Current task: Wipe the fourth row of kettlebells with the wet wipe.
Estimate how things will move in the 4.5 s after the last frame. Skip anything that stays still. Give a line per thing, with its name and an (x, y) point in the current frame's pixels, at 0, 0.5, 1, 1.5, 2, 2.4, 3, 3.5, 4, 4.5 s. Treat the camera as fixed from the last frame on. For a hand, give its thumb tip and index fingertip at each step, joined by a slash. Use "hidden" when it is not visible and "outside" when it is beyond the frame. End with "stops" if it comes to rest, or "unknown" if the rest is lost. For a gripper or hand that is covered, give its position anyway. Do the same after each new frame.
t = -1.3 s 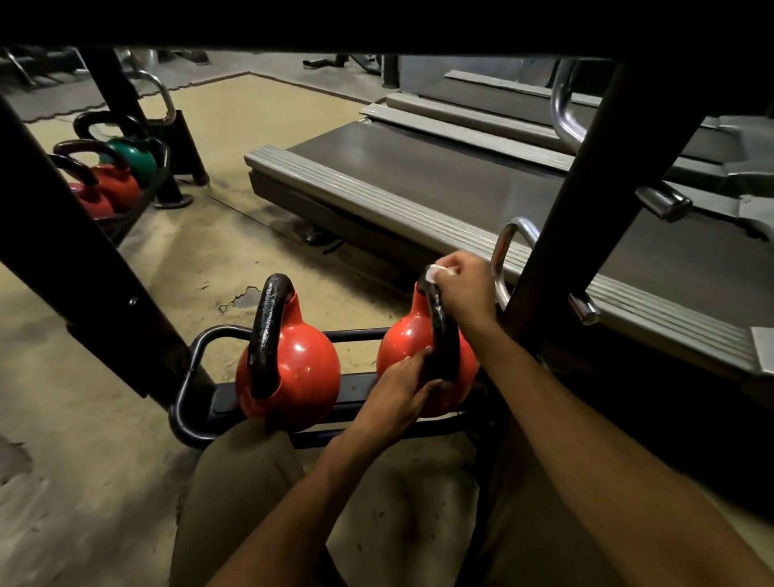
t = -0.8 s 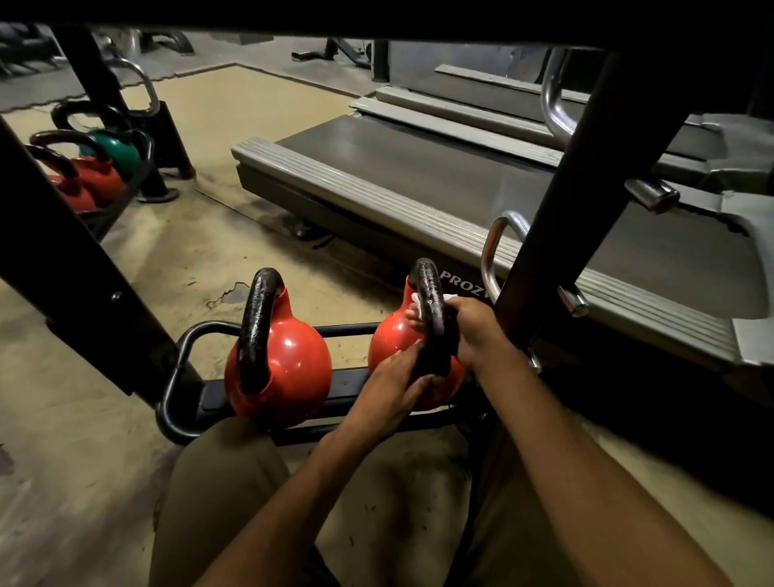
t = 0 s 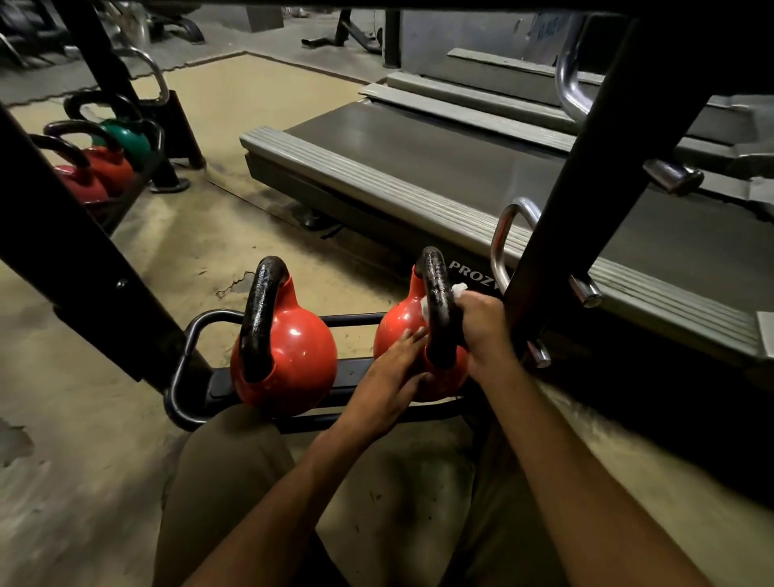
white wet wipe: (445, 299) (420, 287) (441, 297) (430, 316) (461, 311) (461, 327) (461, 351) (462, 329) (440, 355) (417, 363)
right hand: (451, 297)/(436, 301) (419, 303)/(419, 301) (449, 300)/(432, 299) (433, 344)/(425, 314) (457, 317)/(452, 316) (418, 364)/(417, 344) (462, 349)/(460, 334) (456, 331)/(453, 323) (439, 369)/(441, 372) (419, 352)/(421, 339)

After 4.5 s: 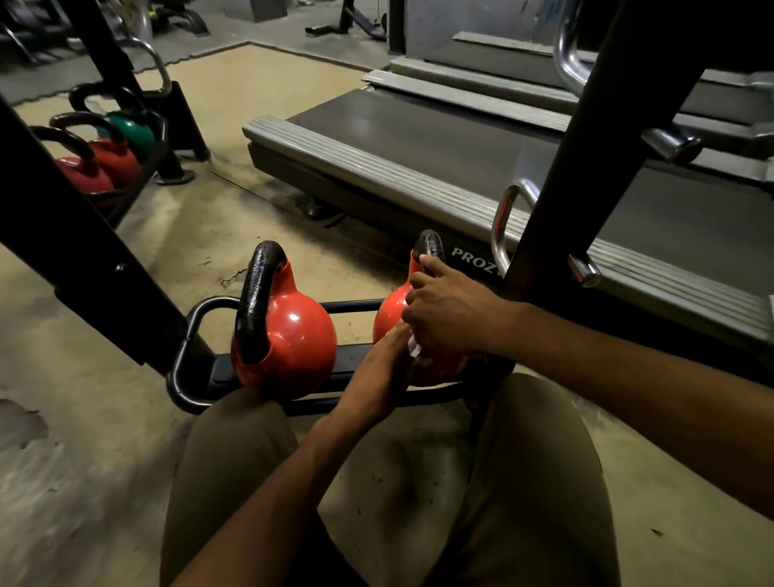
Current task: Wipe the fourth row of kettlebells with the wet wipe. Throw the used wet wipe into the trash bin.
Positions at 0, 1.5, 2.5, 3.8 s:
white wet wipe: (414, 346) (421, 275) (449, 254) (667, 492)
left hand: (436, 348)/(430, 321) (431, 353)/(432, 311) (421, 353)/(425, 312) (675, 492)/(656, 521)
right hand: (416, 335)/(418, 322) (419, 319)/(420, 316) (442, 267)/(446, 270) (685, 535)/(678, 502)

